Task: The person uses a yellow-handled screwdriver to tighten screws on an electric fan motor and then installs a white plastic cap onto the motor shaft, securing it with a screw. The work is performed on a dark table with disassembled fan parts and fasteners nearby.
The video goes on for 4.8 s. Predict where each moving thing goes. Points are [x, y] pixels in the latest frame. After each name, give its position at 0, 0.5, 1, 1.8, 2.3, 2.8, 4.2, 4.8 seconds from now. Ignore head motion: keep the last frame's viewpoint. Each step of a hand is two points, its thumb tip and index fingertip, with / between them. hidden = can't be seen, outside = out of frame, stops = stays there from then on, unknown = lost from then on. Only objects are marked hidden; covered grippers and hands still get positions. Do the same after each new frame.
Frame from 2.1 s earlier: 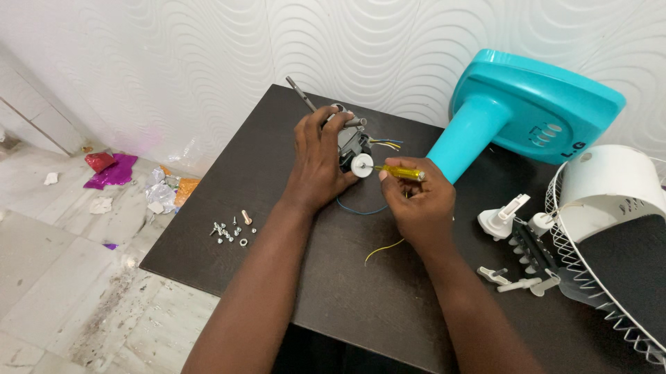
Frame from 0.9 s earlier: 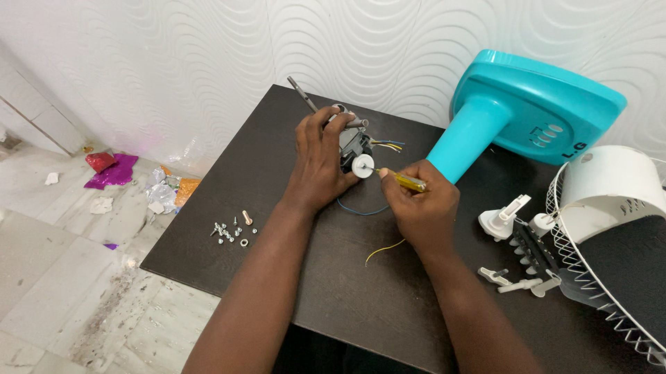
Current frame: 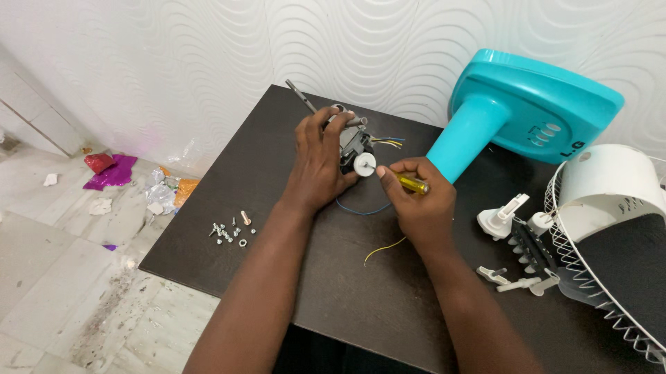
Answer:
right hand: [381, 170]/[392, 170] [380, 176]/[387, 168] [385, 166]/[399, 183] [386, 174]/[392, 161] [385, 166]/[394, 171] [386, 167]/[396, 177] [384, 163]/[389, 170] [378, 168]/[390, 166]

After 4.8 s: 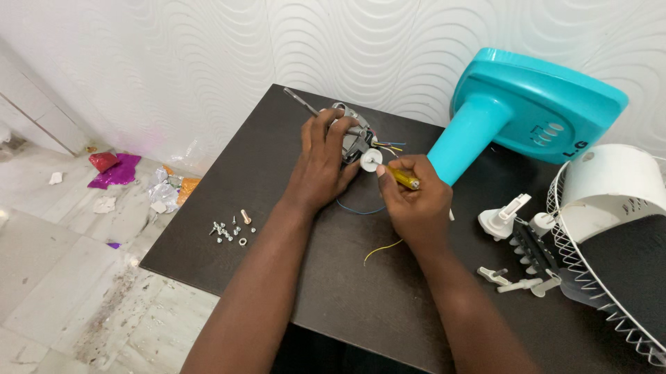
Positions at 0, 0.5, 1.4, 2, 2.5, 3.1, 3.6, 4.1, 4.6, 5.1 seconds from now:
right hand: [379, 167]/[392, 166] [387, 168]/[398, 169] [387, 167]/[393, 164] [385, 164]/[407, 187] [383, 168]/[398, 166] [388, 166]/[398, 168] [386, 168]/[394, 156] [386, 168]/[393, 160] [384, 166]/[397, 173] [395, 162]/[407, 178]

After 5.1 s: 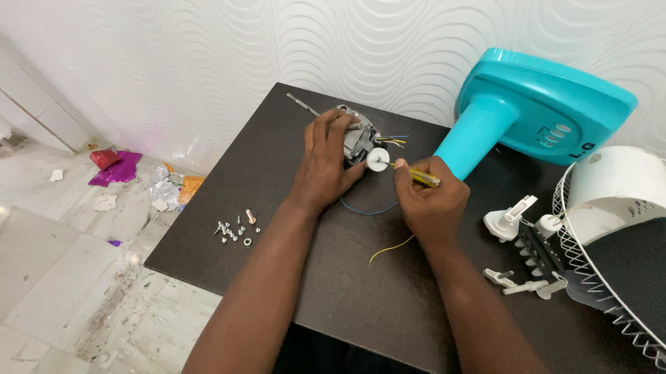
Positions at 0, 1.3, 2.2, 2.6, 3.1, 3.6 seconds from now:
grey metal fan motor with white cap: [353, 136] [364, 144] [363, 145] [363, 144] [343, 130] [329, 123]
yellow-handled screwdriver: [412, 173] [397, 184] [408, 182] [406, 182] [385, 193] [383, 203]
left hand: [370, 166]/[354, 115] [378, 179]/[365, 116] [376, 180]/[364, 115] [375, 178]/[362, 115] [364, 155]/[327, 101] [350, 143]/[307, 100]
right hand: [400, 162]/[412, 178] [382, 186]/[400, 154] [379, 181]/[394, 173] [379, 181]/[392, 176] [364, 203]/[371, 186] [360, 202]/[388, 213]

